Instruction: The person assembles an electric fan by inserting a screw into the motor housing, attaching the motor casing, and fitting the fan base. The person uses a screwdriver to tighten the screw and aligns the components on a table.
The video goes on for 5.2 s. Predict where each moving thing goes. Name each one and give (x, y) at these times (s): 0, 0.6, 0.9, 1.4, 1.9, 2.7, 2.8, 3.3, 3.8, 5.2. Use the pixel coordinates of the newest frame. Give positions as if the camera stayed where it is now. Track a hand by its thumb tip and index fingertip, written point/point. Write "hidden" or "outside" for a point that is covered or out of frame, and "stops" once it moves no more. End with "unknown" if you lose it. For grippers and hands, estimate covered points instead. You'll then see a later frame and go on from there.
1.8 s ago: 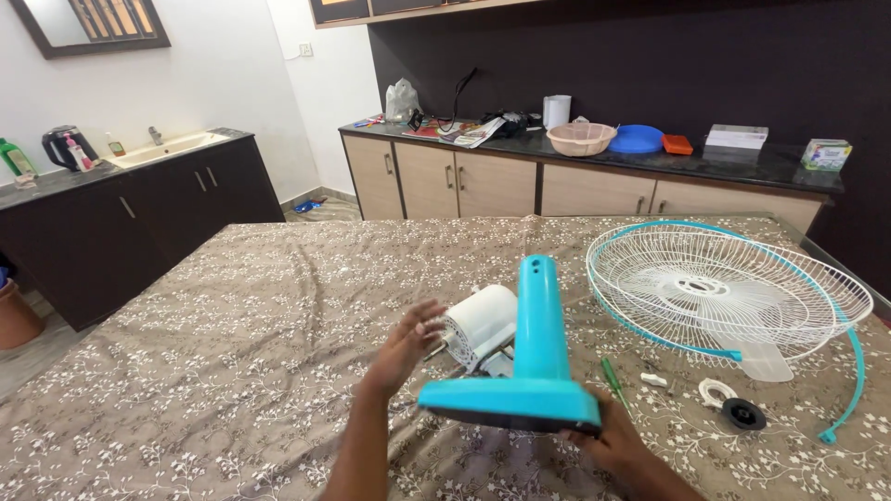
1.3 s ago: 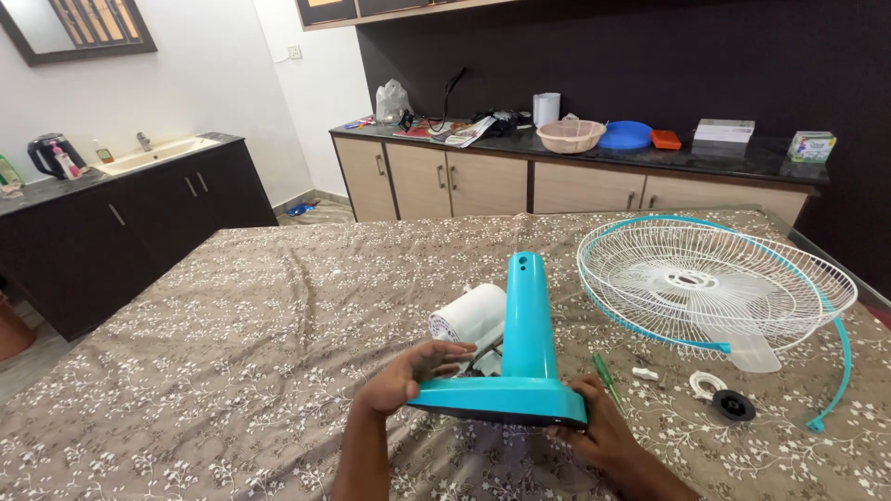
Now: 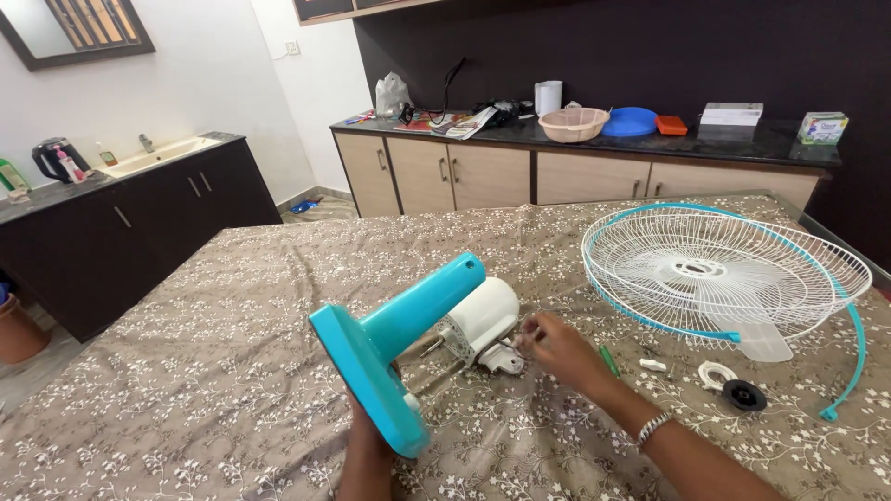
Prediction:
teal fan base with stand: (379, 351) (392, 345) (387, 352) (387, 348) (403, 341) (398, 334) (398, 333) (398, 335) (378, 405) (382, 366)
white fan motor housing: (482, 319) (479, 307) (479, 311) (486, 306) (516, 292) (544, 315) (545, 315) (541, 317) stops
left hand: (353, 356)/(371, 349) (333, 363)/(366, 340) (339, 362)/(372, 345) (336, 366)/(366, 346) (350, 352)/(381, 343) (354, 305)/(349, 305) (363, 287)/(356, 282) (407, 389)/(374, 312) (364, 318)/(359, 272) (430, 446)/(459, 401)
right hand: (521, 340)/(524, 336) (454, 364)/(439, 332) (445, 361)/(430, 338) (459, 350)/(439, 338) (561, 270)/(558, 271) (597, 312)/(602, 314) (598, 313)/(602, 314) (587, 312)/(588, 313) stops

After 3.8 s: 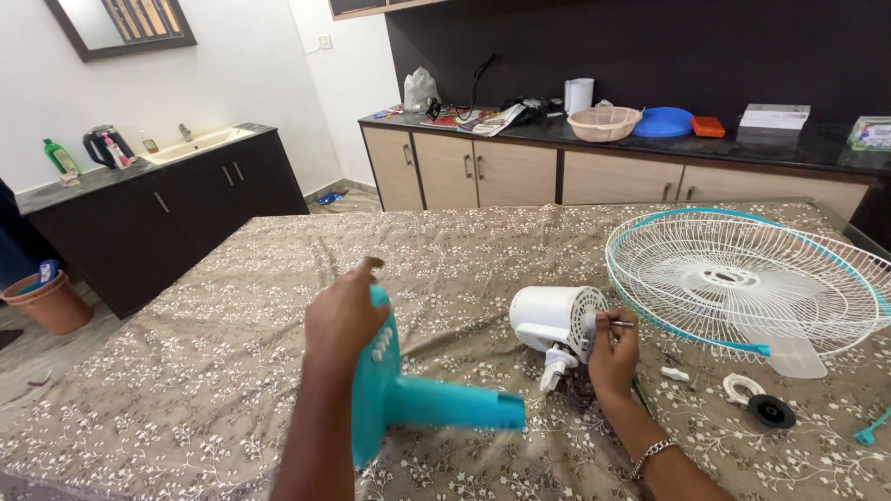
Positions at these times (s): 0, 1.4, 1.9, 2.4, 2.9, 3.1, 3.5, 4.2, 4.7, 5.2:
teal fan base with stand: (394, 397) (399, 359) (381, 343) stops
white fan motor housing: (555, 319) (558, 320) (555, 318) (554, 319) (544, 310) (559, 323) (567, 335) (573, 342) (564, 345) (575, 338)
left hand: (383, 311)/(380, 265) (443, 441)/(474, 398) (530, 380)/(516, 307) (569, 368)/(567, 310) (556, 332)/(519, 286) (550, 326)/(526, 293) (549, 329)/(536, 306) (545, 318)/(535, 314) (450, 340)/(425, 334) (440, 363)/(421, 363)
right hand: (600, 314)/(604, 316) (603, 316)/(605, 317) (600, 319)/(606, 317) (604, 315)/(610, 305) (576, 312)/(583, 299) (569, 336)/(596, 295) (563, 360)/(595, 296) (570, 352)/(597, 308) (558, 361)/(581, 316) (540, 396)/(510, 360)

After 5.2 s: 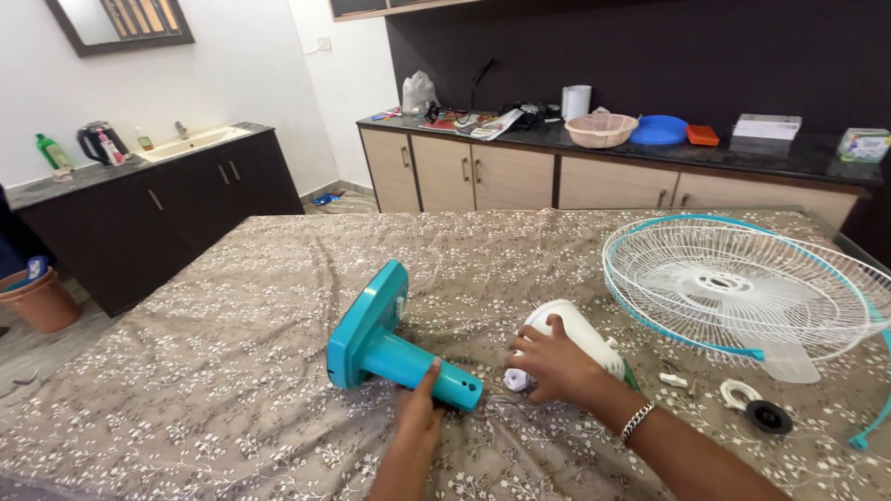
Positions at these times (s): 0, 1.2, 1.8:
left hand: (436, 367)/(416, 367) (445, 351)/(407, 356) (448, 350)/(438, 349)
right hand: (536, 399)/(507, 363) (537, 393)/(529, 384) (534, 392)/(508, 361)

